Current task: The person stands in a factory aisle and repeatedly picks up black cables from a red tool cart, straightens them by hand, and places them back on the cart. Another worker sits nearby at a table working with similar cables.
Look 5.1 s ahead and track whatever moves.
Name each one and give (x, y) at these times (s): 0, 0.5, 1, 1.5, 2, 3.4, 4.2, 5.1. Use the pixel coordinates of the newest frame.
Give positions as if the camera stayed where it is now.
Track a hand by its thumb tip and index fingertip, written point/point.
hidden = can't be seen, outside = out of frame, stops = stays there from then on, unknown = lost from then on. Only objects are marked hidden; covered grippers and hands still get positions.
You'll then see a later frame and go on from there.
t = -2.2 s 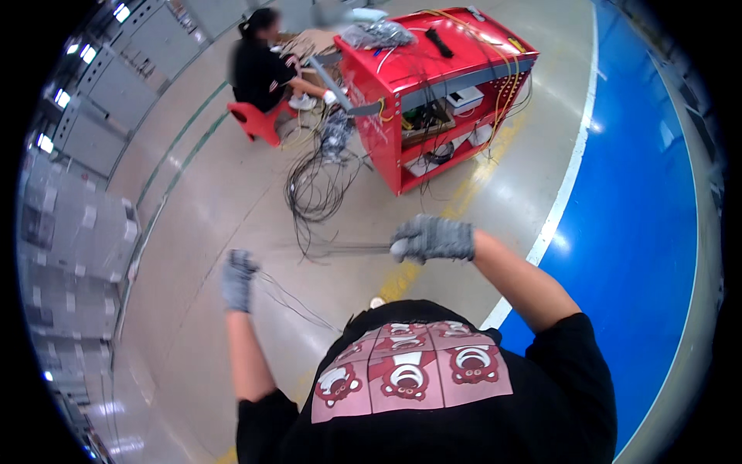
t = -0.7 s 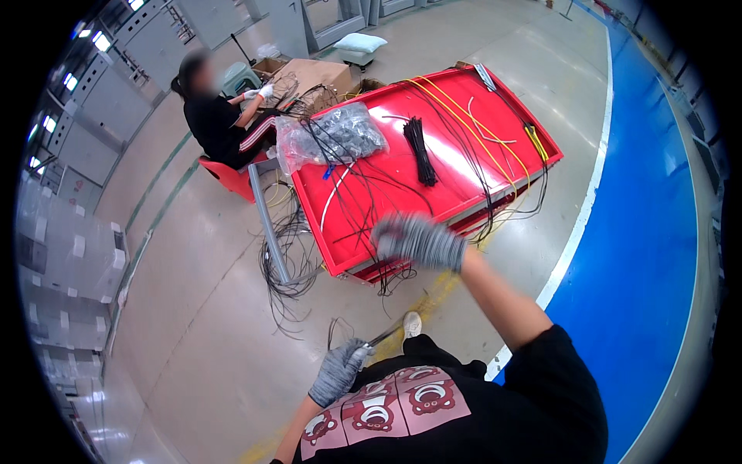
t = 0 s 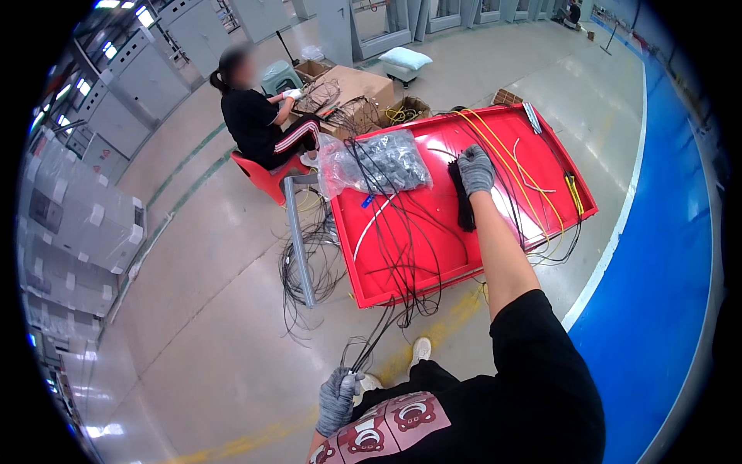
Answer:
bundle of black cables: (373, 339) (340, 348) (306, 355) (283, 392) (276, 394) (280, 415) (265, 408) (273, 403)
black zip tie: (461, 157) (409, 236) (321, 357) (285, 395) (290, 412) (279, 414) (275, 426) (271, 413)
left hand: (351, 374)/(358, 377) (329, 371)/(340, 370) (300, 375)/(314, 370) (278, 407)/(280, 385) (269, 398)/(278, 393) (283, 422)/(282, 411) (271, 419)/(280, 410) (271, 408)/(275, 401)
right hand: (463, 155)/(466, 156) (470, 125)/(472, 125) (331, 361)/(331, 358) (288, 399)/(290, 393) (307, 428)/(300, 424) (282, 424)/(286, 422) (283, 439)/(283, 435) (273, 434)/(270, 421)

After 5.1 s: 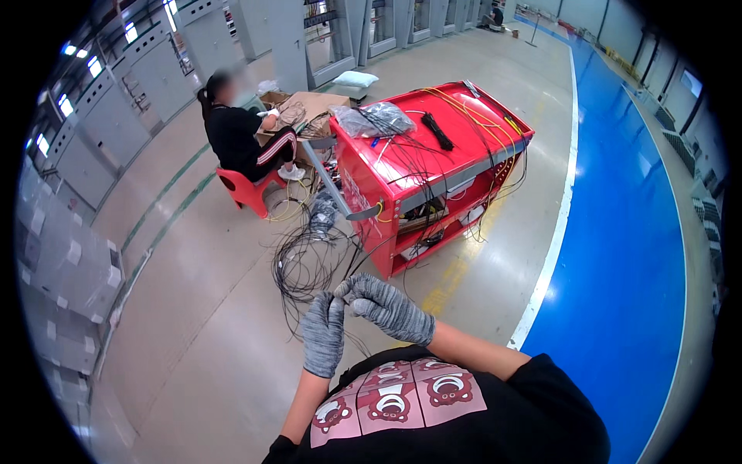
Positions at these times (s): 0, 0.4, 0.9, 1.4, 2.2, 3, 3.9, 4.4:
bundle of black cables: (344, 281) (350, 282) (398, 251) (452, 148) (481, 156) (459, 212) (388, 117) (387, 72)
left hand: (338, 300)/(337, 300) (348, 300)/(349, 300) (340, 313)/(335, 295) (247, 124)/(234, 125) (401, 50)/(396, 42) (322, 111)/(321, 107) (296, 173)/(299, 172) (335, 134)/(330, 126)
right hand: (355, 305)/(345, 299) (376, 291)/(368, 295) (556, 166)/(547, 157) (668, 249)/(666, 240) (548, 301)/(543, 299) (528, 313)/(524, 314) (395, 122)/(395, 120) (390, 80)/(391, 85)

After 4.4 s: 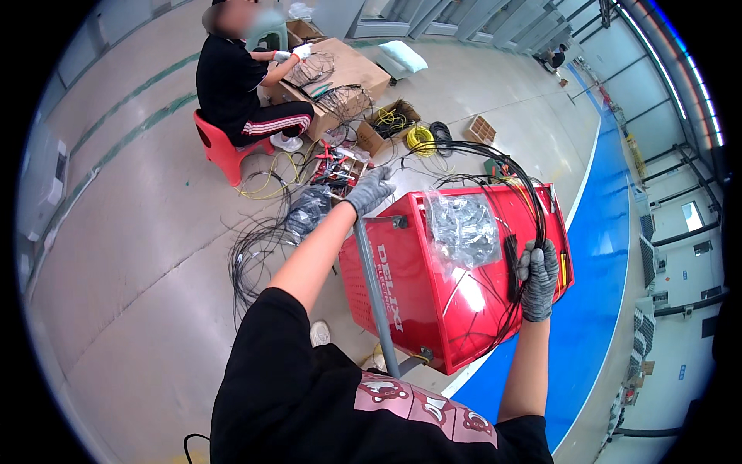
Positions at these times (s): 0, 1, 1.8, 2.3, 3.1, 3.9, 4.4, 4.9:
bundle of black cables: (539, 226) (468, 192) (462, 450) (467, 431) outside outside outside outside
left hand: (392, 188)/(386, 166) (372, 85)/(381, 74) outside (448, 448)/(471, 443) outside outside outside outside
right hand: (538, 247)/(530, 245) (483, 248)/(490, 236) (443, 419)/(437, 407) (460, 440)/(449, 435) outside outside outside outside

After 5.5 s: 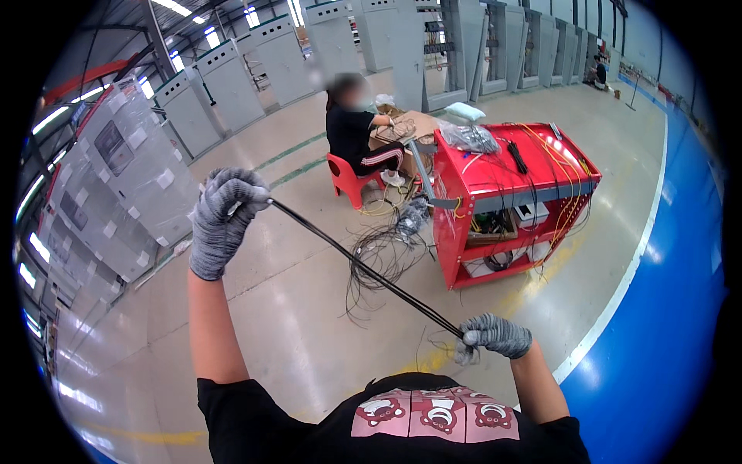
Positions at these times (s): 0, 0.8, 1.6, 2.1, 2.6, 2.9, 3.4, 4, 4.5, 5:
bundle of black cables: (365, 269) (437, 345) (440, 343) (439, 364) (442, 367) (450, 335) (458, 312) (448, 315) (439, 318) (444, 333)
left hand: (261, 202)/(255, 196) (432, 344)/(429, 352) (433, 354)/(431, 361) (402, 381)/(395, 383) (332, 381)/(330, 385) (402, 362)/(406, 362) (452, 314)/(453, 319) (435, 318)/(435, 323) (429, 319)/(429, 328) (437, 328)/(433, 339)
right hand: (469, 337)/(462, 347) (443, 347)/(444, 353) (445, 336)/(434, 334) (496, 336)/(489, 333) (537, 335)/(533, 333) (502, 301)/(488, 301) (460, 312)/(451, 307) (489, 309)/(488, 307) (528, 317)/(522, 317) (456, 326)/(450, 326)

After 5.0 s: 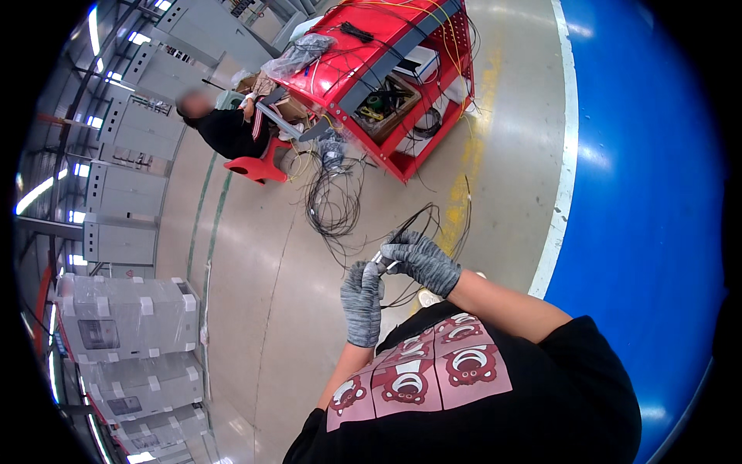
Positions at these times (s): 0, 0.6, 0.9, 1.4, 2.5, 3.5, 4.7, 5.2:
bundle of black cables: (383, 261) (368, 270) (387, 254) (393, 253) (388, 252) (291, 238) (277, 143) (276, 142)
left hand: (370, 263)/(378, 274) (345, 287)/(353, 295) (380, 266)/(378, 254) (390, 275)/(369, 254) (352, 322)/(355, 315) (293, 244)/(296, 237) (279, 146)/(290, 150) (276, 145)/(288, 149)
right hand: (388, 248)/(385, 250) (513, 151)/(502, 156) (412, 242)/(398, 254) (394, 245)/(383, 254) (415, 140)/(404, 152) (276, 236)/(282, 229) (356, 26)/(364, 25) (344, 25)/(345, 24)

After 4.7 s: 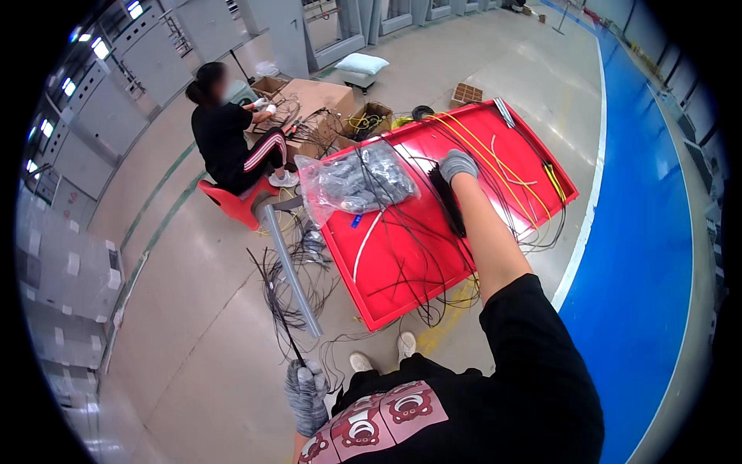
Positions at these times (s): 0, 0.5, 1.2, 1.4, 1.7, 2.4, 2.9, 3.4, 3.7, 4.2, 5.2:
bundle of black cables: (296, 350) (294, 348) (293, 326) (281, 333) (249, 342) (242, 355) (243, 356) (246, 357) (235, 365) (236, 367) (250, 375)
black zip tie: hidden (439, 170) (297, 328) (289, 338) (274, 348) (250, 364) (245, 364) hidden hidden hidden hidden
left hand: (301, 368)/(311, 366) (297, 365)/(308, 364) (289, 346)/(291, 321) (273, 351)/(279, 336) (250, 354)/(258, 347) (244, 367)/(245, 352) (246, 369)/(242, 353) (256, 368)/(251, 359) (242, 366)/(247, 357) (252, 377)/(255, 363) (258, 375)/(255, 366)
right hand: (443, 160)/(450, 160) (433, 154)/(435, 154) (296, 335)/(296, 321) (296, 342)/(292, 325) (303, 349)/(300, 345) (259, 372)/(260, 367) (252, 368)/(250, 365) (248, 367)/(241, 358) (241, 396)/(231, 392) (258, 374)/(246, 370) (254, 400)/(253, 394)

